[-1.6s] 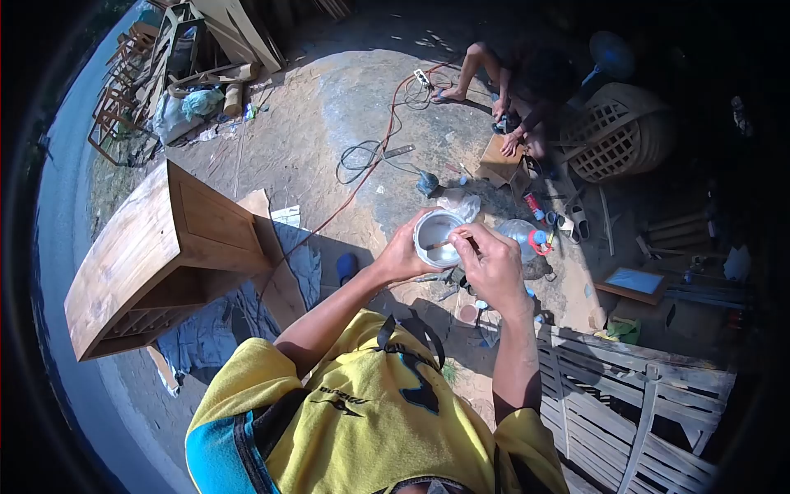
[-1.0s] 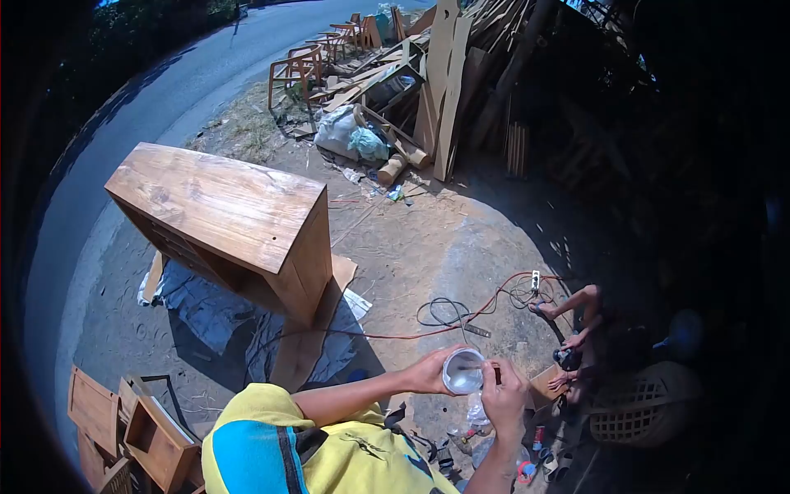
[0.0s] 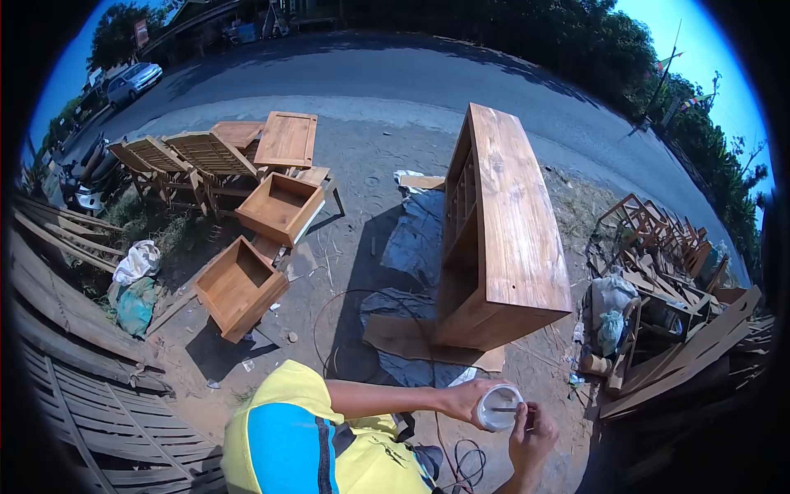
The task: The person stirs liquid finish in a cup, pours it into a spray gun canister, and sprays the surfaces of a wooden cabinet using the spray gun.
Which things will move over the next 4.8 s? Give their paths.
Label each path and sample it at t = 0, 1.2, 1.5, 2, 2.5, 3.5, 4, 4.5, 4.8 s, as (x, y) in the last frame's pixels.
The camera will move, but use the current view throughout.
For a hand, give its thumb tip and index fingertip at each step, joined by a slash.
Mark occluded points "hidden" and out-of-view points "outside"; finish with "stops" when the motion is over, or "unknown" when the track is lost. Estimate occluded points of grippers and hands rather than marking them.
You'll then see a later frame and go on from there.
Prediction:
clear plastic cup: (500, 408) (442, 333) (443, 331) (449, 328) (457, 318) (518, 374) (542, 428) (531, 463) (496, 479)
wooden stirring stick: (505, 409) (432, 319) (438, 328) (439, 321) (454, 307) (540, 371) (590, 443) (573, 478) outside
left hand: (490, 431)/(516, 394) (443, 360)/(454, 315) (446, 359)/(456, 312) (451, 356)/(460, 312) (458, 347)/(471, 304) (509, 397)/(537, 363) (528, 446)/(558, 422) (512, 471)/(543, 470) (475, 477)/(505, 489)
right hand: (527, 404)/(525, 407) (459, 320)/(462, 324) (460, 325)/(463, 327) (463, 319)/(466, 323) (474, 312)/(477, 314) (540, 379)/(543, 380) (564, 439)/(566, 441) (552, 475)/(547, 479) outside

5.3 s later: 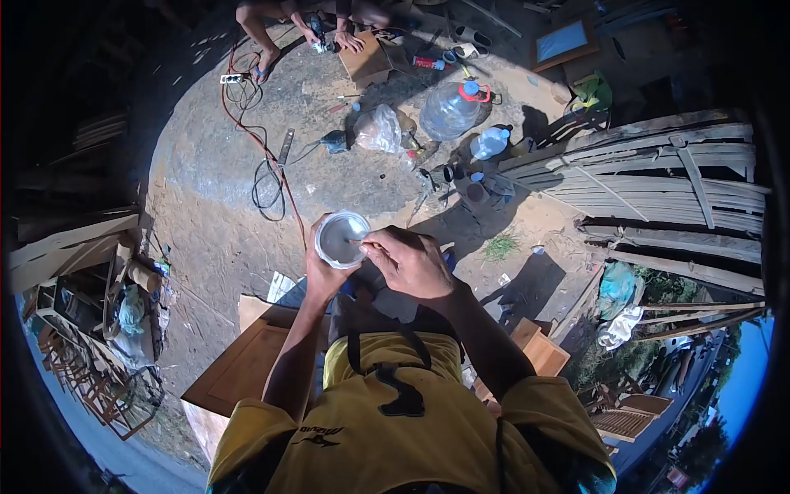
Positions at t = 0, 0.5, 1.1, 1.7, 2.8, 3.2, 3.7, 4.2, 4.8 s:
clear plastic cup: (342, 240) (408, 201) (401, 185) (396, 181) (429, 182) (435, 164) (437, 152) stops
wooden stirring stick: (358, 242) (446, 204) (466, 193) (470, 183) stops
spray gun with canister: (434, 180) (434, 180) (434, 180) (434, 180) (459, 208) (465, 211) (457, 207) (449, 204) (399, 193)
left hand: (365, 256)/(334, 216) (423, 211)/(404, 185) (413, 191)/(399, 175) (407, 188)/(395, 174) (437, 193)/(431, 175) (444, 174)/(436, 158) (446, 162)/(435, 144) (442, 176)/(426, 152) (398, 204)/(391, 181)
right hand: (369, 249)/(369, 242) (481, 218)/(479, 211) (473, 216)/(471, 215) (470, 202)/(473, 200) (446, 222)/(451, 219) (450, 224)/(455, 221) (444, 223)/(449, 219) (438, 222)/(442, 216) (395, 214)/(398, 211)

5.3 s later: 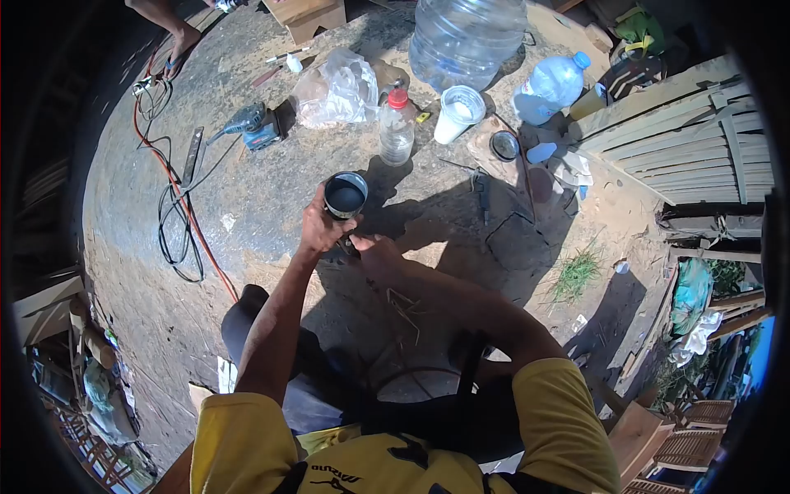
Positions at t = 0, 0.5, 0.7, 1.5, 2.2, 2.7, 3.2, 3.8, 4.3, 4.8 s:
clear plastic cup: (458, 112) (460, 110) (456, 106) (475, 209) (457, 207) (476, 128) (465, 115) stops
spray gun with canister: (346, 204) (362, 197) (362, 199) (403, 213) (394, 213) (361, 202) (344, 201) (345, 204) (333, 202) (333, 205)
left hand: (358, 218)/(342, 184) (383, 215)/(361, 179) (379, 216)/(357, 177) (406, 234)/(392, 179) (404, 237)/(389, 180) (377, 221)/(358, 180) (356, 213)/(342, 187) (361, 217)/(338, 190) (352, 213)/(325, 186) (351, 220)/(327, 187)
right hand: (345, 258)/(353, 246) (435, 124)/(481, 102) (436, 111)/(471, 98) (465, 231)/(479, 176) (449, 231)/(453, 178) (453, 133)/(477, 110) (444, 120)/(477, 104) (418, 188)/(422, 173) (358, 184)/(357, 170) (363, 217)/(364, 195)

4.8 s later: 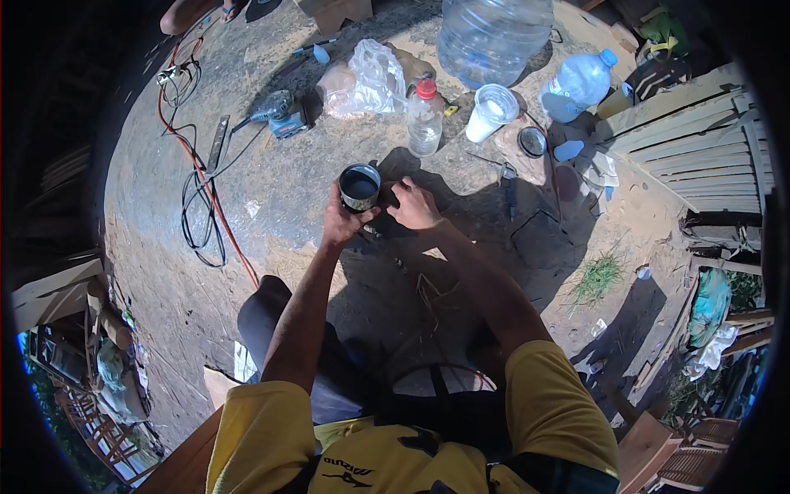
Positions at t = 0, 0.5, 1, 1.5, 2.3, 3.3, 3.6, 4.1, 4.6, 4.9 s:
small clear plastic bottle: (425, 122) (425, 122) (425, 122) (425, 122) (425, 115) (558, 253) (564, 240) (552, 227) (537, 216) (537, 212)
red bottle cap: (426, 89) (426, 89) (426, 89) (426, 89) (426, 90) (517, 200) (517, 206) (499, 213) (472, 211) (465, 207)
left hand: (377, 209)/(353, 177) (348, 194)/(292, 148) (306, 171)/(273, 143) (356, 165)/(345, 144) (421, 100)/(428, 82) (520, 200)/(520, 190) (518, 214)/(518, 193) (495, 234)/(490, 182) (470, 233)/(456, 180) (464, 228)/(447, 175)
right hand: (389, 207)/(390, 186) (491, 203)/(491, 196) (573, 161)/(588, 155) (582, 146)/(589, 140) (409, 133)/(441, 92) (545, 264)/(574, 227) (556, 257)/(579, 209) (550, 252)/(557, 189) (537, 242)/(524, 179) (536, 236)/(518, 174)

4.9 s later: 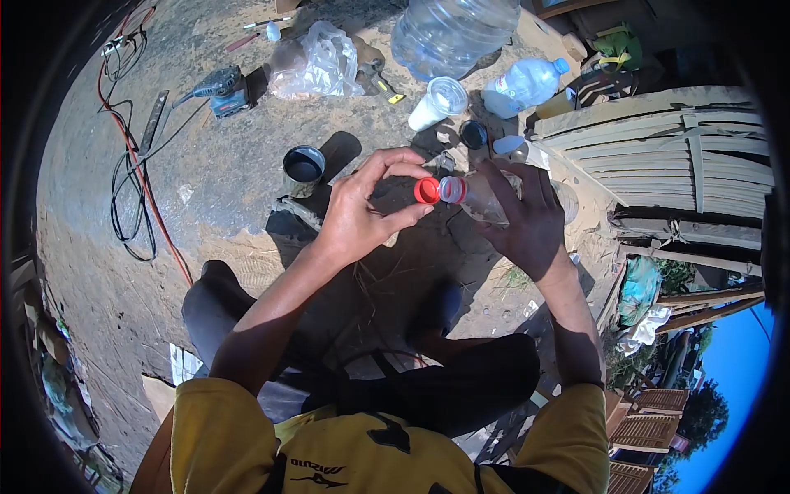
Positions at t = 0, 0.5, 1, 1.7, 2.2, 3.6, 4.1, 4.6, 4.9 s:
small clear plastic bottle: (491, 198) (491, 193) (487, 191) (486, 187) (485, 187) (477, 198) (470, 201) (458, 200) (439, 192)
red bottle cap: (427, 190) (423, 189) (419, 186) (415, 186) hidden (280, 148) (292, 162) (294, 162) (306, 161)
right hand: (489, 219)/(481, 162) (490, 215)/(475, 159) (488, 214)/(472, 156) (489, 213)/(469, 152) (491, 212)/(468, 151) (463, 213)/(479, 160) (457, 221)/(474, 169) (448, 219)/(464, 167) (433, 213)/(442, 159)

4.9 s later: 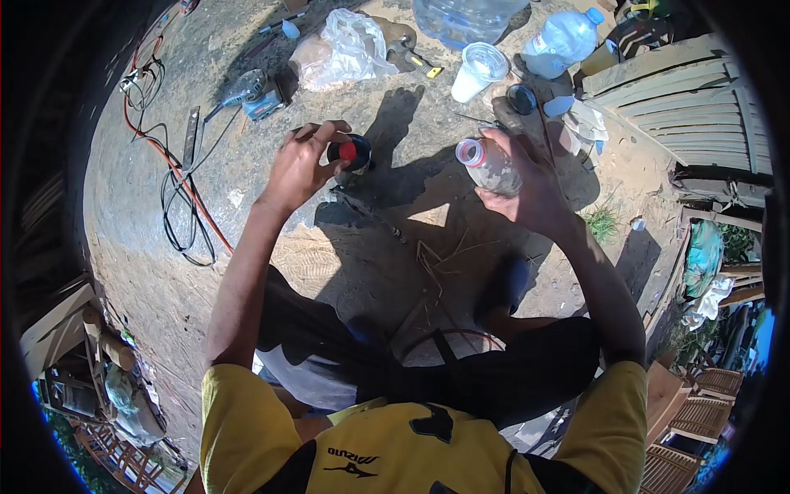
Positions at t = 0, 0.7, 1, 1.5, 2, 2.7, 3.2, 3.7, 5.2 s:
small clear plastic bottle: (490, 167) (438, 139) (437, 138) (440, 136) (443, 133) (437, 132) (436, 131) (438, 130) (438, 144)
red bottle cap: (347, 151) (361, 161) (360, 163) (363, 163) (364, 163) (363, 162) (362, 161) hidden (352, 151)
left hand: (341, 163)/(345, 129) (364, 180)/(338, 128) stops
right hand: (487, 189)/(488, 130) (450, 169)/(404, 108) (455, 161)/(401, 111) (459, 162)/(403, 109) (462, 161)/(405, 107) (461, 155)/(397, 105) (459, 159)/(396, 109) (462, 158)/(397, 108) (439, 174)/(419, 106)

